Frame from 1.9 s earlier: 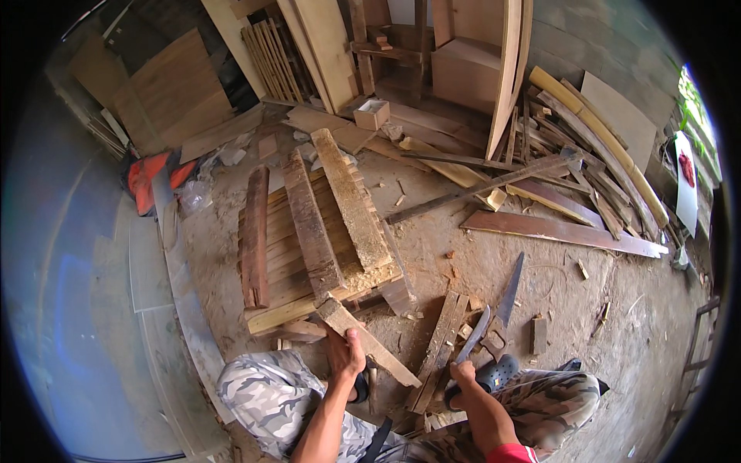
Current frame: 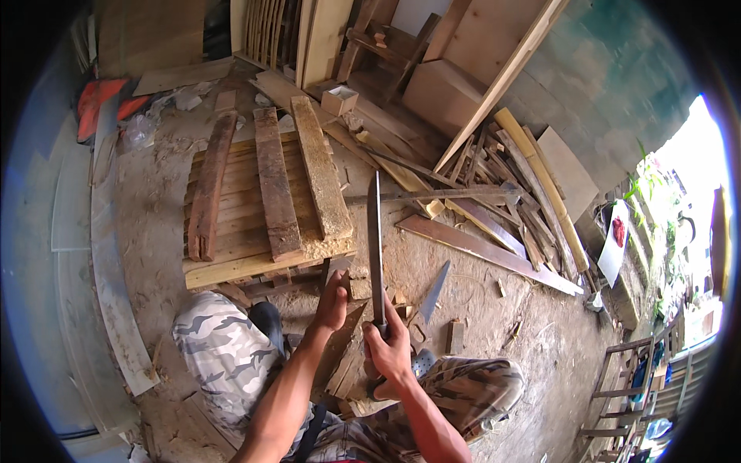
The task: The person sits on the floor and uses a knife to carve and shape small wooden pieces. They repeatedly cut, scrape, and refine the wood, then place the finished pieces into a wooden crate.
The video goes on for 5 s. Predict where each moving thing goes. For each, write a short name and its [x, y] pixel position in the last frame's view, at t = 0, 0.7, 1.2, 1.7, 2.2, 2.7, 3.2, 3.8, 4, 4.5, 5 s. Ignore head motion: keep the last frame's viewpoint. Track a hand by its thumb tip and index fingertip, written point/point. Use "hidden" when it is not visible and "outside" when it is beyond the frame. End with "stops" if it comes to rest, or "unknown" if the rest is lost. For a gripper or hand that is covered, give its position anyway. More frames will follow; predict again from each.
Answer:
long machete knife: [376, 264] [354, 274] [353, 275] [338, 275] [347, 273] [355, 281] [354, 290] [350, 305] [357, 297] [385, 295] [382, 303]
short notched wooden plank: [346, 315] [337, 288] [342, 289] [331, 287] [334, 288] [341, 291] [345, 298] [342, 310] [345, 309] [369, 311] [369, 312]
left hand: [340, 290]/[354, 273] [318, 266]/[342, 276] [319, 267]/[343, 277] [308, 269]/[335, 286] [312, 267]/[340, 286] [317, 268]/[342, 283] [322, 274]/[352, 292] [331, 276]/[348, 297] [329, 274]/[345, 289] [356, 281]/[365, 292] [354, 282]/[365, 296]
right hand: [369, 327]/[381, 293] [353, 338]/[370, 298] [351, 338]/[369, 297] [342, 342]/[361, 301] [348, 341]/[366, 301] [352, 345]/[369, 305] [353, 350]/[359, 321] [349, 359]/[354, 328] [355, 357]/[361, 326] [374, 359]/[373, 334] [371, 370]/[375, 345]

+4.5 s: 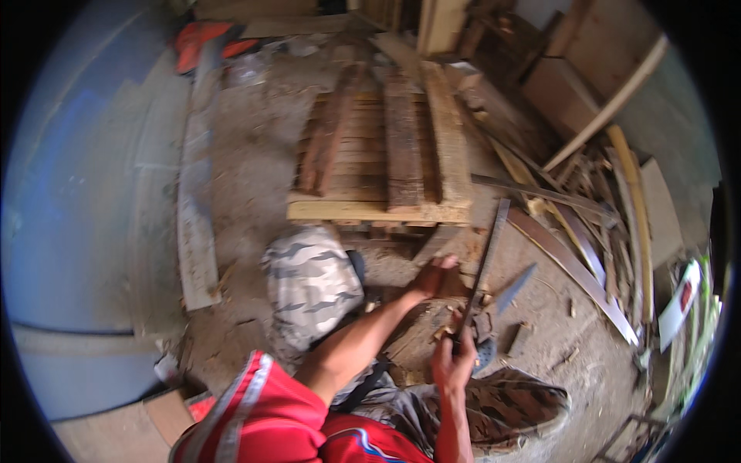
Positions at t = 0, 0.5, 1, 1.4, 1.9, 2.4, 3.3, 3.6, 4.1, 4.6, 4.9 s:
long machete knife: [480, 278] [476, 284] [471, 282] [462, 286] [462, 285] [461, 283] [461, 301] [483, 302] [475, 301] [452, 301] [460, 311]
short notched wooden plank: [455, 289] [455, 290] [449, 290] [442, 289] [440, 287] [443, 287] [445, 295] [454, 290] [449, 293] [441, 302] [446, 313]
left hand: [453, 256]/[457, 270] [452, 257]/[456, 274] [440, 252]/[450, 273] [433, 253]/[445, 272] [430, 251]/[445, 270] [435, 245]/[454, 264] [422, 238]/[444, 253] [415, 231]/[440, 245] [408, 229]/[433, 241] [435, 262]/[452, 286] [441, 274]/[447, 297]
right hand: [449, 337]/[457, 312] [444, 346]/[455, 323] [443, 348]/[454, 324] [442, 343]/[447, 322] [441, 344]/[445, 324] [439, 344]/[444, 324] [439, 358]/[443, 341] [448, 367]/[451, 351] [449, 366]/[450, 349] [436, 359]/[437, 344] [439, 368]/[440, 356]

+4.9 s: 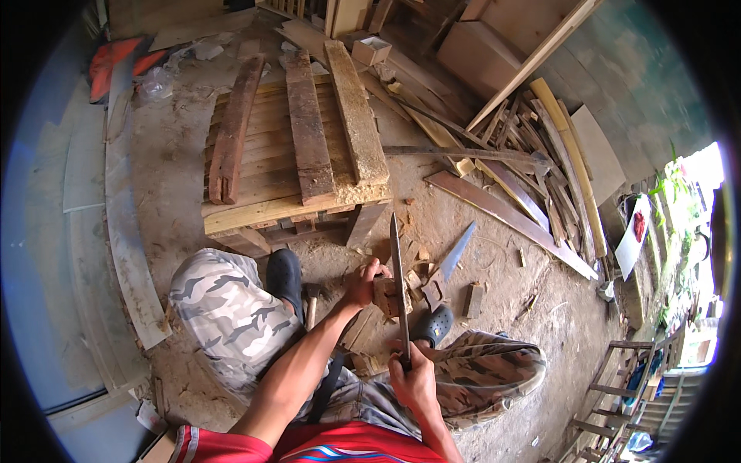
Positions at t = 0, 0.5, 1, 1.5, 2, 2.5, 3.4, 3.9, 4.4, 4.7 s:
long machete knife: [401, 295] [408, 306] [400, 304] [400, 299] [400, 302] [409, 295] [395, 274] [414, 279] [414, 277] [438, 283]
short notched wooden plank: [389, 296] [394, 304] [385, 300] [384, 296] [382, 296] [384, 294] [373, 273] [392, 280] [382, 274] [403, 279]
left hand: [373, 258]/[386, 280] [379, 266]/[391, 284] [374, 259]/[381, 279] [371, 250]/[383, 269] [373, 254]/[383, 275] [371, 255]/[384, 279] [354, 240]/[372, 253] [370, 247]/[388, 269] [355, 244]/[376, 253] [343, 233]/[368, 241]
right hand: [394, 359]/[393, 346] [405, 370]/[403, 355] [395, 365]/[395, 351] [395, 364]/[392, 349] [395, 364]/[393, 350] [403, 364]/[429, 324] [400, 346]/[411, 301] [413, 360]/[429, 315] [411, 344]/[427, 302] [422, 366]/[441, 322]

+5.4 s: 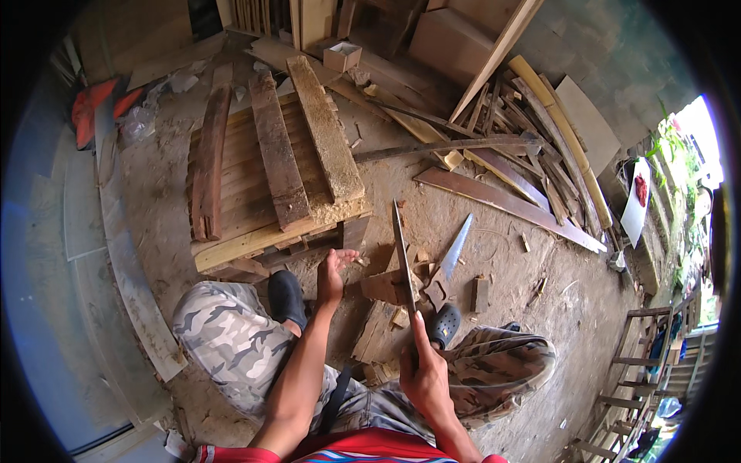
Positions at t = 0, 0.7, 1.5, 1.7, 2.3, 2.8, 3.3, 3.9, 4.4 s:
long machete knife: [409, 289] [401, 287] [392, 296] [394, 304] [410, 311] [407, 300] [388, 300] [401, 308] [458, 255]
short notched wooden plank: [388, 287] [384, 286] [380, 290] [389, 297] [395, 303] [387, 291] [382, 294] [393, 291] [391, 260]
left hand: [329, 249]/[352, 252] [330, 248]/[354, 251] [354, 259]/[377, 272] [367, 269]/[384, 288] [369, 265]/[386, 287] [338, 259]/[361, 261] [348, 264]/[370, 270] [363, 261]/[377, 276] [345, 248]/[372, 261]
right hand: [410, 358]/[421, 315] [405, 352]/[415, 311] [395, 360]/[404, 321] [401, 369]/[409, 330] [415, 393]/[426, 348] [414, 377]/[424, 330] [399, 361]/[404, 323] [411, 368]/[419, 332] [440, 317]/[443, 316]

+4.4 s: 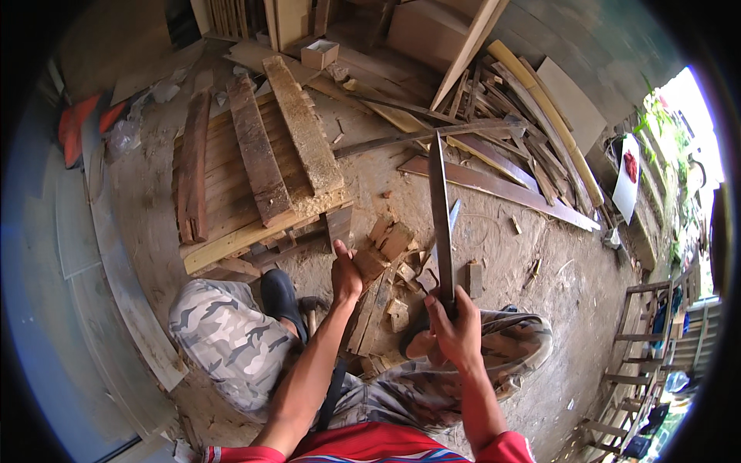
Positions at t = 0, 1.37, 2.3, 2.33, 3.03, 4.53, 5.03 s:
long machete knife: [443, 237] [424, 238] [389, 246] [387, 246] [372, 256] [363, 302] [366, 300]
short notched wooden plank: [380, 249] [390, 271] [365, 273] [363, 273] [351, 288] [363, 287] [366, 287]
left hand: [333, 240]/[361, 252] [382, 276]/[385, 260] [365, 290]/[366, 260] [367, 288]/[364, 262] [348, 289]/[343, 266] [361, 291]/[355, 276] [359, 290]/[357, 276]
right hand: [430, 300]/[433, 299] [406, 277]/[405, 266] [376, 280]/[377, 273] [374, 281]/[375, 275] [363, 287]/[362, 278] [374, 353]/[386, 322] [379, 354]/[390, 322]

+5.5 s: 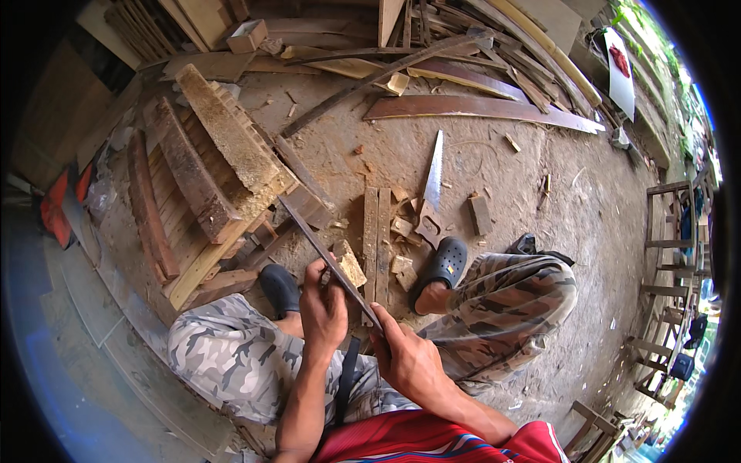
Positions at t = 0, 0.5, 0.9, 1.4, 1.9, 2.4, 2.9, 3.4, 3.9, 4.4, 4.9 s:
long machete knife: [346, 282] [348, 281] [368, 305] [369, 292] [345, 276] [349, 280] [332, 276] [347, 271] [352, 273] [337, 277] [335, 276]
left hand: [334, 276]/[330, 261] [323, 269]/[312, 252] [411, 246]/[417, 170] [412, 233]/[439, 165] [380, 197]/[391, 132] [324, 271]/[314, 263] [317, 275]/[311, 267] [326, 277]/[319, 267] [319, 281]/[314, 269] stops
right hand: [376, 340]/[379, 303] [377, 337]/[380, 301] [374, 333]/[377, 296] [374, 326]/[379, 290] [362, 328]/[366, 295] [355, 329]/[354, 302] [353, 331]/[359, 298] [360, 329]/[363, 304] [361, 323]/[366, 313] [359, 333]/[364, 315] [355, 338]/[359, 315]

